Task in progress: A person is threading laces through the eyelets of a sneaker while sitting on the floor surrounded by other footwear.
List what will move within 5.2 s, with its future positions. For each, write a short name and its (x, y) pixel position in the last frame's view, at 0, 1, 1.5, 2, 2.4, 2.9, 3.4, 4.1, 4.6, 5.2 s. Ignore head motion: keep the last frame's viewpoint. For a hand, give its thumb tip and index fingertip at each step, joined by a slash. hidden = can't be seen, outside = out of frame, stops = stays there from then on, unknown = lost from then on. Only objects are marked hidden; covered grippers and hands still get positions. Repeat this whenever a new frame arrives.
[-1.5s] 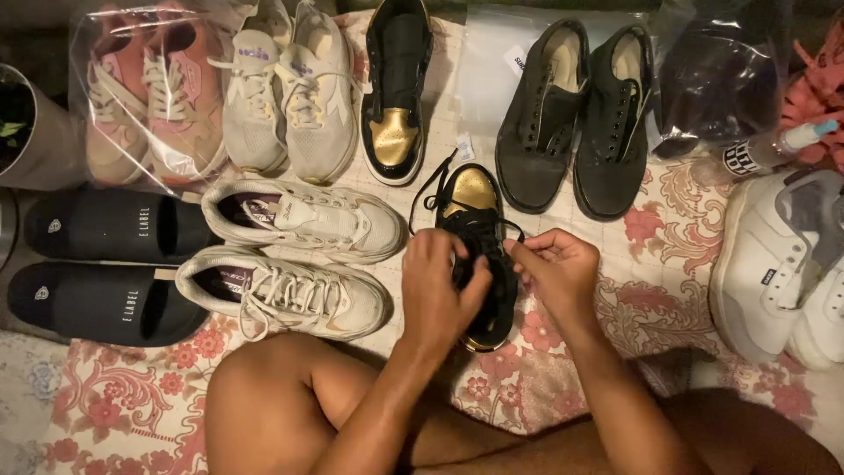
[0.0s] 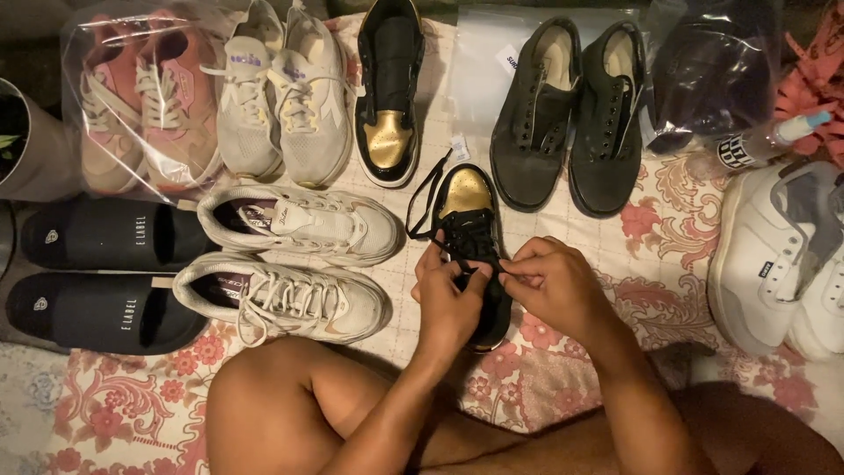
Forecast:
black shoelace: (470, 240) (449, 248) (435, 256) (401, 273) (421, 259) (457, 252) (474, 248) (527, 248) (521, 250) (515, 252)
left hand: (490, 268)/(489, 266) (421, 264)/(429, 268) (350, 248)/(373, 265) (170, 256)/(250, 272) (257, 255)/(321, 236) (360, 276)/(379, 242) (382, 297)/(404, 292) (527, 336)/(549, 331) (480, 262)/(463, 257) (435, 226)/(440, 222)
right hand: (503, 282)/(499, 272) (482, 277)/(480, 270) (485, 262)/(491, 277) (489, 259)/(492, 267) (519, 243)/(517, 247) (554, 228)/(550, 226) (560, 221)/(554, 210) (600, 202)/(584, 201) (649, 200)/(633, 201) (647, 204)/(631, 199)

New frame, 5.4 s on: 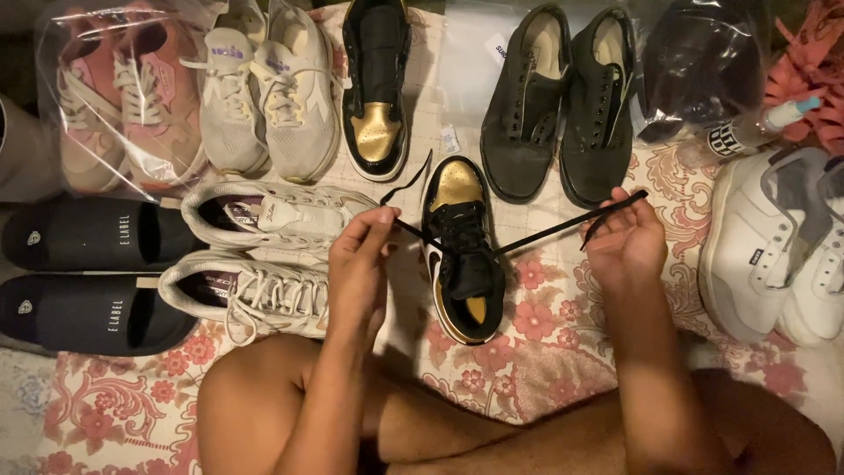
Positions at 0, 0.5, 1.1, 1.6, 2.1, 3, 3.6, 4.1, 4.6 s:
black shoelace: (494, 248) (488, 251) (476, 252) (445, 253) (455, 252) (505, 231) (506, 250) stops
left hand: (386, 213)/(395, 210) (371, 209)/(381, 210) (328, 220)/(337, 212) (312, 214)/(321, 210) (307, 215)/(314, 212) (511, 288)/(519, 277) (448, 284)/(438, 260) (461, 275)/(460, 260) (455, 271)/(450, 262)
right hand: (635, 193)/(619, 191) (639, 192)/(622, 188) (631, 201)/(614, 203) (523, 247)/(529, 280) (575, 206)/(598, 241) (490, 289)/(494, 288) (574, 238)/(576, 267) (643, 211)/(653, 250) (601, 207)/(632, 223)

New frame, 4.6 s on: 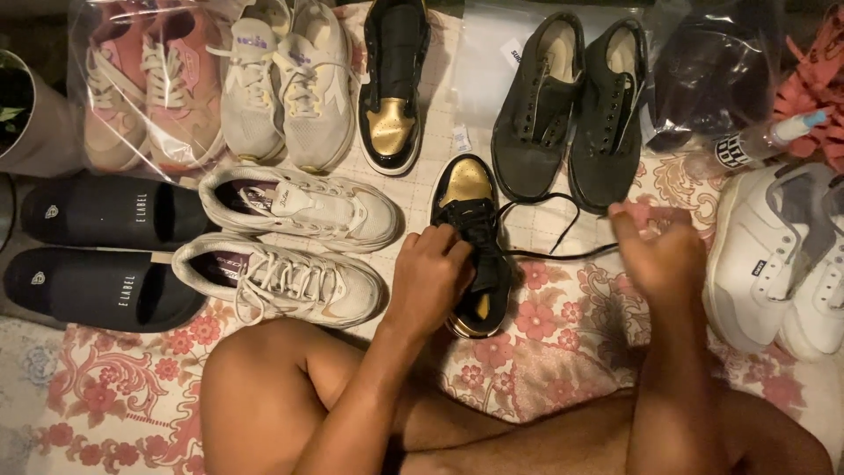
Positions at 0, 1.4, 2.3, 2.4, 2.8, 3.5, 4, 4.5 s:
black shoelace: (525, 248) (501, 220) (487, 227) stops
left hand: (469, 262)/(465, 253) (454, 274)/(450, 257) (459, 279)/(450, 256) (461, 279)/(451, 256) (461, 276)/(449, 254) (454, 250)/(446, 251) (454, 246)/(447, 246) (459, 253)/(449, 252)
right hand: (616, 207)/(645, 225) (459, 260)/(464, 258) (470, 256)/(464, 255) (469, 259)/(463, 258) (468, 258)/(464, 253) (467, 266)/(465, 265) (472, 261)/(464, 260) (466, 266)/(465, 255)

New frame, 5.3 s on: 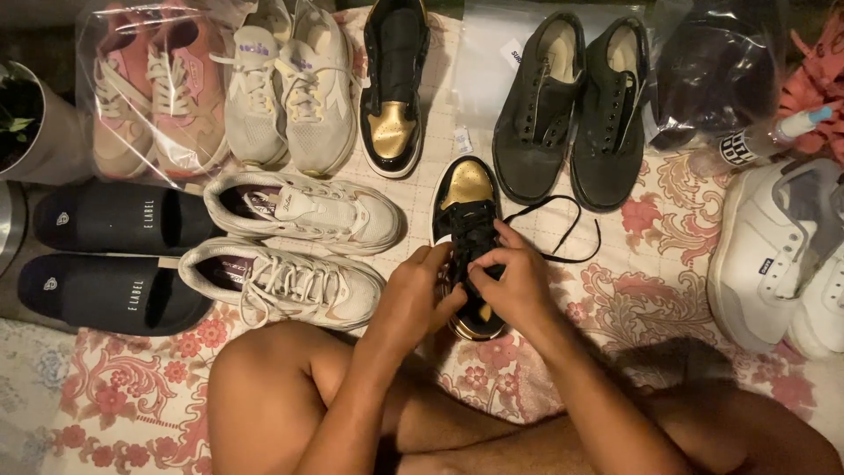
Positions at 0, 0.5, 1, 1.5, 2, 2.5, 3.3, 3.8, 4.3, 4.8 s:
black shoelace: (481, 235) (480, 239) (496, 238) (510, 240) (517, 238) (504, 231) (506, 233) (511, 236) (509, 230) (552, 260)
left hand: (458, 290)/(452, 252) (459, 284)/(462, 264) (492, 284)/(472, 291) (505, 277)/(499, 278) (507, 280)/(494, 276) (525, 290)/(521, 285) (548, 316)/(532, 308) (502, 282)/(488, 274) (502, 284)/(488, 279) (467, 271)/(475, 247)
right hand: (475, 269)/(472, 265) (479, 264)/(487, 271) (526, 238)/(530, 255) (571, 231)/(563, 256) (622, 218)/(600, 221) (569, 217)/(550, 210) (536, 279)/(529, 276) (599, 271)/(589, 266) (715, 226)/(712, 212) (788, 277)/(793, 273)

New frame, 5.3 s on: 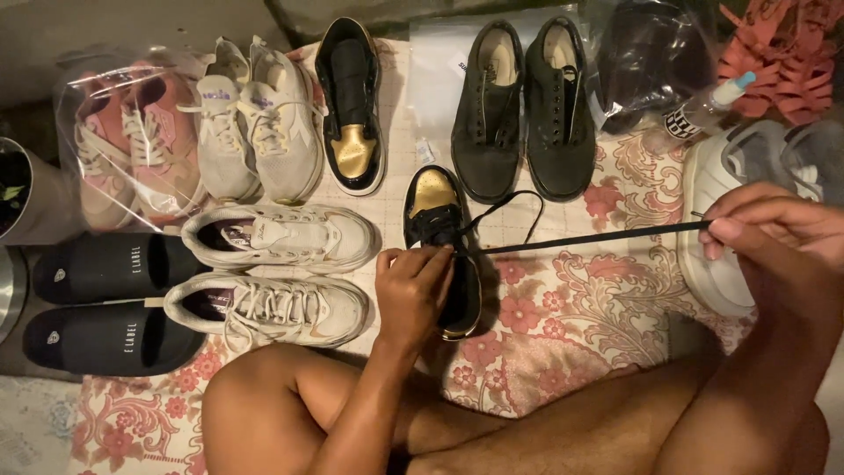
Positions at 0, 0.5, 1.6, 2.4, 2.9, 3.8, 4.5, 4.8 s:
black shoelace: (521, 245) (483, 252) (460, 240) stops
left hand: (449, 260)/(449, 246) (397, 243)/(394, 230) (372, 236)/(376, 252) (471, 266)/(467, 275) (458, 270)/(461, 273) (460, 276)/(468, 273) (463, 280)/(467, 277) (468, 281)/(466, 267)
right hand: (727, 226)/(730, 228) (594, 275)/(584, 271) (493, 269)/(485, 260) (487, 258)/(485, 258) (491, 250)/(483, 241) (490, 265)/(484, 255) stops

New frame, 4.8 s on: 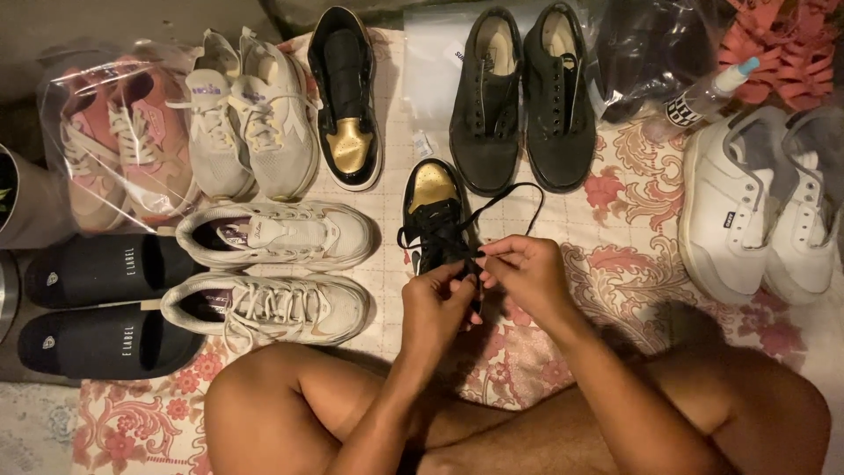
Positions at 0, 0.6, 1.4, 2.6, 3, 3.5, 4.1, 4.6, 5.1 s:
black shoelace: (458, 237) (458, 239) (463, 236) (477, 256) (479, 259) (481, 257) stops
left hand: (468, 282)/(466, 268) (465, 283)/(465, 273) (457, 281)/(466, 284) (459, 300)/(459, 287) (460, 307)/(462, 294) (460, 308)/(459, 290) (451, 301)/(450, 300) (423, 316)/(421, 310) (465, 290)/(461, 280)
right hand: (491, 264)/(481, 253) (491, 270)/(483, 244) (484, 254)/(490, 249) (565, 251)/(563, 270) (554, 276)/(532, 261) (557, 274)/(550, 271) (567, 243)/(560, 246) (552, 258)/(550, 267) (541, 254)/(538, 266)

